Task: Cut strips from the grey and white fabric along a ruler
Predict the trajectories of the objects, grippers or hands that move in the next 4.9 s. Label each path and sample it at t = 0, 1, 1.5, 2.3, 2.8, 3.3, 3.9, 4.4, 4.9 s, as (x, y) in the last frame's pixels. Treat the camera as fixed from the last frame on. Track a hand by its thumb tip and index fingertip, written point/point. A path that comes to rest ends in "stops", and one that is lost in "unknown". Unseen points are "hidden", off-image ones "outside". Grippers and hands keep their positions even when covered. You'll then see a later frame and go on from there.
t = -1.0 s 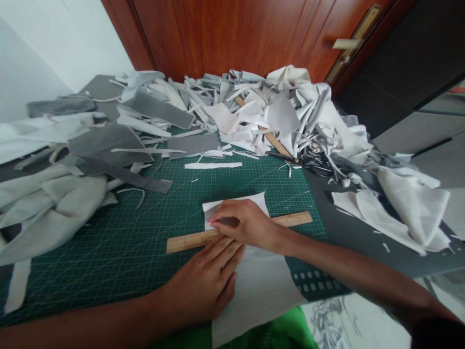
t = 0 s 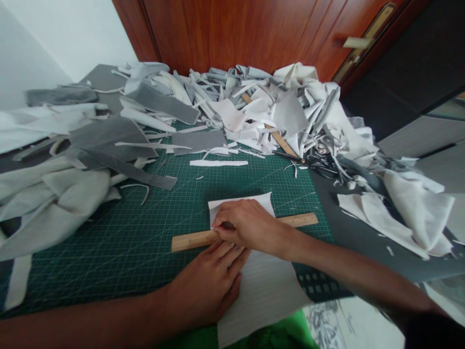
white ribbed fabric piece: (260, 275) (260, 275) (260, 275) (260, 275) (260, 275) (254, 262) (258, 255) (251, 245) (250, 240)
pink tailor's chalk: (214, 229) (238, 224) (258, 220) (286, 204) (287, 200) stops
black tailor's scissors: (308, 164) (308, 164) (308, 164) (308, 164) (307, 163) (305, 161) (340, 170) (317, 202) (304, 187)
left hand: (245, 278)/(252, 249) (244, 276)/(253, 246) (244, 276)/(254, 245) (244, 274)/(254, 245) (238, 235)/(258, 230) (248, 198)/(251, 193) (260, 192)/(254, 192) (253, 182)/(248, 184) (247, 182)/(244, 184)
right hand: (219, 228)/(218, 234) (240, 225)/(241, 230) (259, 220)/(257, 225) (287, 205)/(282, 204) (324, 168)/(318, 163) (322, 170)/(322, 165) (351, 183)/(354, 174) (340, 205)/(331, 192) (323, 191)/(316, 178)

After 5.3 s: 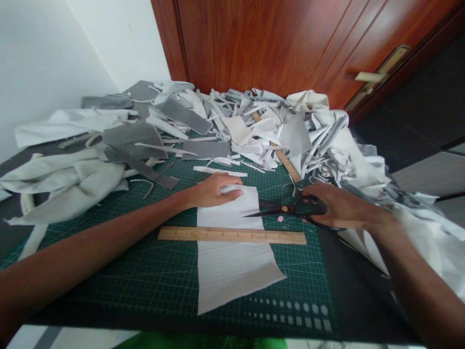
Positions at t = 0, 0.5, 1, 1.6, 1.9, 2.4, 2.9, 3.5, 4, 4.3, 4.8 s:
black tailor's scissors: (285, 208) (275, 207) (274, 207) (274, 207) (274, 208) (274, 208) (273, 209) (274, 210) (270, 208) (273, 209) (262, 210)
right hand: (306, 215)/(301, 203) (296, 211)/(292, 203) (295, 211)/(293, 203) (295, 207)/(297, 201) (295, 207)/(299, 203) (294, 208)/(302, 204) (295, 208)/(304, 206) (295, 208)/(304, 207) (292, 210)/(301, 208) (294, 211)/(301, 209) (284, 212)/(291, 209)

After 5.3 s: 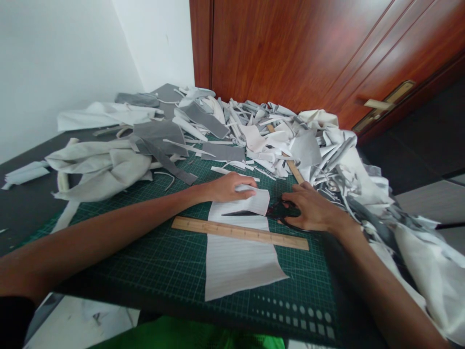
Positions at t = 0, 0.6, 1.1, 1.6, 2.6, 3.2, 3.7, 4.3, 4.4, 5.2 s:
black tailor's scissors: (267, 214) (264, 215) (260, 213) (260, 214) (261, 213) (256, 216) (245, 213) stops
right hand: (281, 217)/(288, 213) (278, 219)/(286, 213) (279, 219)/(289, 215) (279, 219)/(290, 216) (280, 219)/(292, 216) (275, 221)/(287, 219) (263, 223)/(275, 219) stops

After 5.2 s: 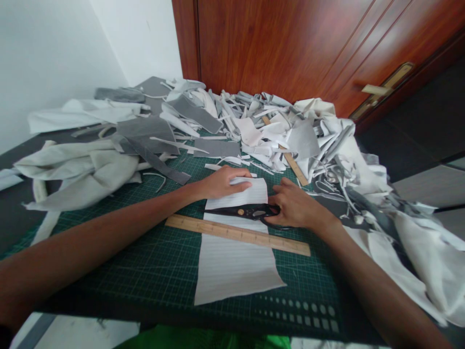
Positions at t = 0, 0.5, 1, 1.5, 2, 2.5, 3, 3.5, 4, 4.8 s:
wooden ruler: (235, 233) (235, 233) (235, 233) (235, 233) (235, 233) (239, 220) (242, 217) (241, 218) (241, 218) (237, 199)
white ribbed fabric piece: (235, 252) (236, 257) (236, 257) (236, 257) (236, 257) (239, 241) (240, 236) (240, 236) (240, 236) (239, 228)
black tailor's scissors: (241, 211) (242, 212) (243, 213) (260, 193) (272, 183) (275, 182) (274, 181) (274, 180) stops
white fabric strip: (238, 195) (238, 195) (238, 183) (227, 177) (226, 171) stops
left hand: (250, 185)/(250, 185) (251, 185)/(250, 185) (249, 172)/(246, 170) (231, 166)/(238, 159) (253, 210)/(252, 207) (247, 203)/(255, 207) (250, 212)/(251, 205) (237, 213)/(246, 196) (238, 219)/(240, 214) (228, 204)/(226, 200)
right hand: (263, 217)/(274, 216) (263, 216)/(276, 216) (265, 216)/(276, 214) (278, 200)/(286, 197) (289, 190)/(295, 188) (293, 190)/(296, 185) (293, 188)/(292, 180) (291, 188)/(290, 177) stops

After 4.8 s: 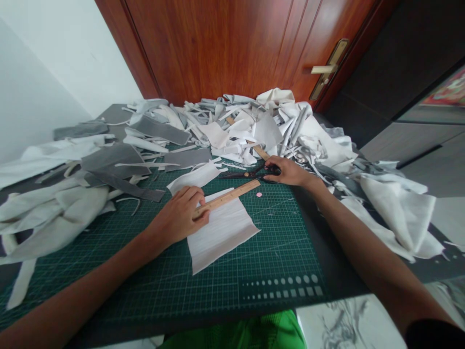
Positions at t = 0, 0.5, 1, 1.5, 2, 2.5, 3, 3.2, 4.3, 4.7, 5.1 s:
wooden ruler: (215, 203) (211, 218) (196, 216) (190, 214) (192, 220) (199, 231) (201, 236) (202, 237) (230, 223) stops
white ribbed fabric piece: (220, 230) (213, 245) (198, 242) (196, 236) (197, 241) (203, 255) (203, 254) (203, 254) (237, 236) stops
pink tailor's chalk: (259, 195) (259, 195) (259, 195) (259, 195) (259, 195) (259, 195) (260, 221) (260, 221) (237, 208) (216, 204) (214, 207)
black tailor's scissors: (247, 174) (247, 174) (250, 176) (259, 179) (259, 180) (259, 180) (255, 178) stops
left hand: (206, 210)/(204, 207) (206, 222)/(213, 217) (199, 210)/(202, 211) (190, 203)/(194, 204) (190, 210)/(208, 198) (207, 226)/(215, 227) (171, 249)/(178, 243) (165, 254)/(174, 238) (209, 222)/(217, 217) (207, 222)/(215, 221) (208, 222)/(210, 223)
right hand: (264, 178)/(263, 169) (264, 178)/(264, 169) (269, 180)/(267, 171) (273, 188)/(273, 176) (274, 185)/(272, 171) (276, 180)/(268, 167) (267, 228)/(263, 220) (268, 229)/(264, 222) (241, 216)/(243, 217) (225, 208)/(225, 210) (222, 211)/(222, 212)

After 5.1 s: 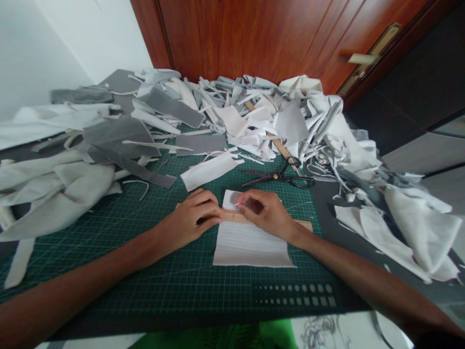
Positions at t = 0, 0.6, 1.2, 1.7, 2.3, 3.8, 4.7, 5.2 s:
wooden ruler: (241, 217) (240, 210) (241, 206) stops
pink tailor's chalk: (239, 205) (251, 189) (245, 192) (255, 181) (258, 177) (225, 194) (232, 195) (237, 196)
left hand: (221, 216)/(223, 217) (220, 209)/(224, 208) (221, 203)/(225, 203) (221, 201)/(225, 201) (229, 230)/(242, 211) (230, 233)/(239, 211) stops
right hand: (238, 206)/(237, 207) (250, 191)/(251, 194) (245, 196)/(245, 198) (254, 180)/(256, 183) (260, 176)/(259, 181) (227, 195)/(225, 198) (235, 196)/(232, 197) (240, 196)/(237, 196)

